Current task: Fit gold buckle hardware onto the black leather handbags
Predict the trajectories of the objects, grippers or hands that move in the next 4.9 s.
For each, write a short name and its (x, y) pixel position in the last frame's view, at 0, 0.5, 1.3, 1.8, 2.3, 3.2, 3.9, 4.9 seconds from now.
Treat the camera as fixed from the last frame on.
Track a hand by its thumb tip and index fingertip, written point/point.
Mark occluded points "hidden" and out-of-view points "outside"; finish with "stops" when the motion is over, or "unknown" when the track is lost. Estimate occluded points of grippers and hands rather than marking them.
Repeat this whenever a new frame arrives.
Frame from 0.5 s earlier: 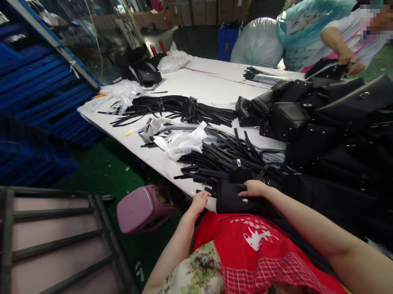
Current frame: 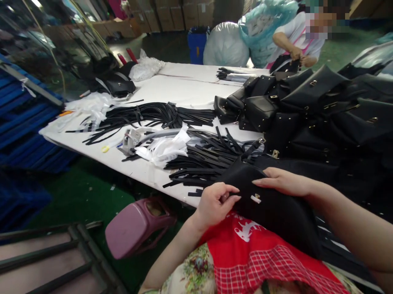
black leather handbag: (270, 208) (280, 219) (276, 217) (264, 208) (277, 221) (263, 213) (261, 217) (260, 219)
left hand: (236, 196)/(237, 193) (265, 221)/(254, 221) (242, 183)/(239, 194) (256, 228)/(256, 225) (268, 230)/(269, 224) (239, 198)/(235, 204) (237, 204)/(231, 210) (242, 214)/(240, 219)
right hand: (253, 183)/(256, 194) (261, 195)/(264, 205) (256, 201)/(262, 210) (272, 237)/(273, 236) (247, 156)/(246, 155) (256, 191)/(245, 183) (255, 198)/(244, 191) (245, 197)/(240, 190)

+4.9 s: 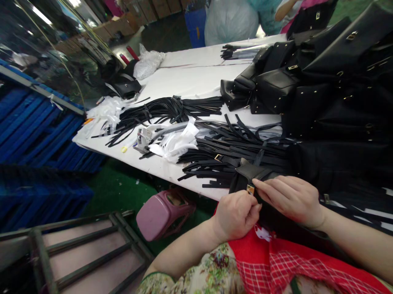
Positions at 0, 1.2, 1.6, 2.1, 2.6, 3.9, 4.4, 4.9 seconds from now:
black leather handbag: (279, 214) (273, 207) (271, 208) (270, 209) (273, 209) (299, 182) (281, 179) (292, 186)
left hand: (258, 208)/(256, 214) (235, 171)/(233, 180) (223, 172)/(212, 175) (246, 197)/(243, 193) (251, 205)/(249, 210) (224, 174)/(227, 178) (221, 171)/(226, 175) (225, 179)/(229, 179)
right hand: (261, 190)/(255, 182) (259, 183)/(252, 174) (258, 184)/(252, 176) (258, 183)/(252, 174) (260, 182)/(253, 174) (327, 152)/(322, 154) (273, 195)/(286, 174) (288, 175)/(292, 179)

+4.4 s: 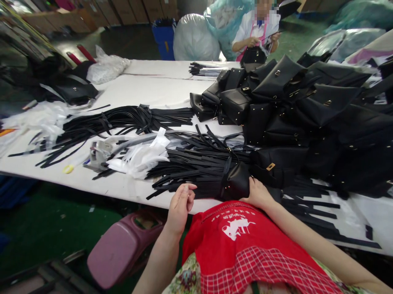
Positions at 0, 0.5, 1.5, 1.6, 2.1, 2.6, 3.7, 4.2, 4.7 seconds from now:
black leather handbag: (246, 183) (254, 189) (259, 173) (256, 177) (257, 180) (257, 181) (286, 178) (285, 156) (285, 139)
left hand: (188, 187)/(195, 188) (194, 193)/(198, 192) (250, 214)/(253, 211) (258, 219)/(259, 210) (259, 217)/(254, 216) (249, 215)/(245, 218) (213, 193)/(211, 187) (187, 183)/(189, 193) (187, 191)/(190, 190)
right hand: (241, 199)/(249, 178) (250, 179)/(254, 182) (257, 155)/(259, 158) (254, 157)/(256, 160) (257, 162)/(256, 165) (256, 162)/(257, 167) (305, 158)/(305, 158) unknown

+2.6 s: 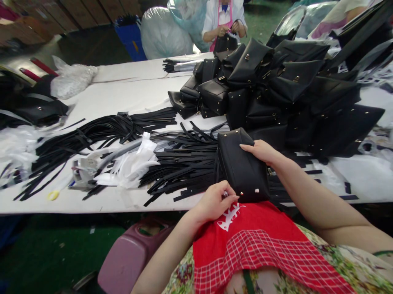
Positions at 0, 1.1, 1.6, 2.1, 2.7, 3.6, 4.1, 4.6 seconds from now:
black leather handbag: (243, 165) (267, 155) (264, 136) (263, 120) hidden hidden hidden hidden
black leather handbag: (261, 144) (261, 144) (261, 144) (261, 144) (258, 147) (254, 152) (257, 153) (257, 150)
left hand: (237, 197)/(234, 200) (200, 184)/(197, 179) (176, 180)/(180, 190) (180, 189)/(183, 187) (184, 182)/(185, 181) (188, 186)/(192, 188) (195, 180)/(199, 184) (195, 187)/(198, 189)
right hand: (239, 147)/(241, 151) (279, 134)/(280, 134) unknown

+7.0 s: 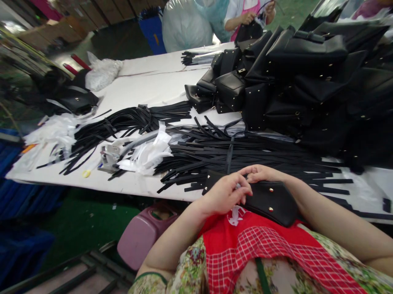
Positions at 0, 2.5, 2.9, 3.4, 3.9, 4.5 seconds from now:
black leather handbag: (261, 198) (251, 197) (252, 197) (251, 196) (251, 195) (245, 172)
left hand: (250, 189)/(249, 193) (205, 190)/(206, 191) (207, 189)/(206, 191) (208, 191)/(207, 192) (190, 185)/(188, 188) (192, 183)/(194, 181)
right hand: (248, 184)/(234, 179) (244, 181)/(235, 180) (244, 180)/(236, 180) (243, 181)/(235, 180) (246, 181)/(237, 177) (264, 172)/(260, 158)

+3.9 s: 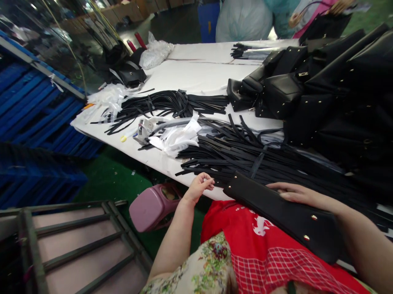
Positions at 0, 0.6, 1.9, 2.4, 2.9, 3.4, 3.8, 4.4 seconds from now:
black leather handbag: (284, 214) (273, 186) (338, 161) (336, 172) (323, 185) (313, 195) (307, 186) (307, 187)
left hand: (215, 179)/(210, 181) (216, 178)/(217, 177) (229, 166)/(229, 169) (223, 165)/(229, 167) (253, 167)/(253, 163) (314, 185)/(298, 186) (297, 161)/(279, 168) (205, 172)/(199, 176)
right hand: (282, 197)/(268, 189) (299, 194)/(297, 177) (360, 146)/(353, 147) unknown

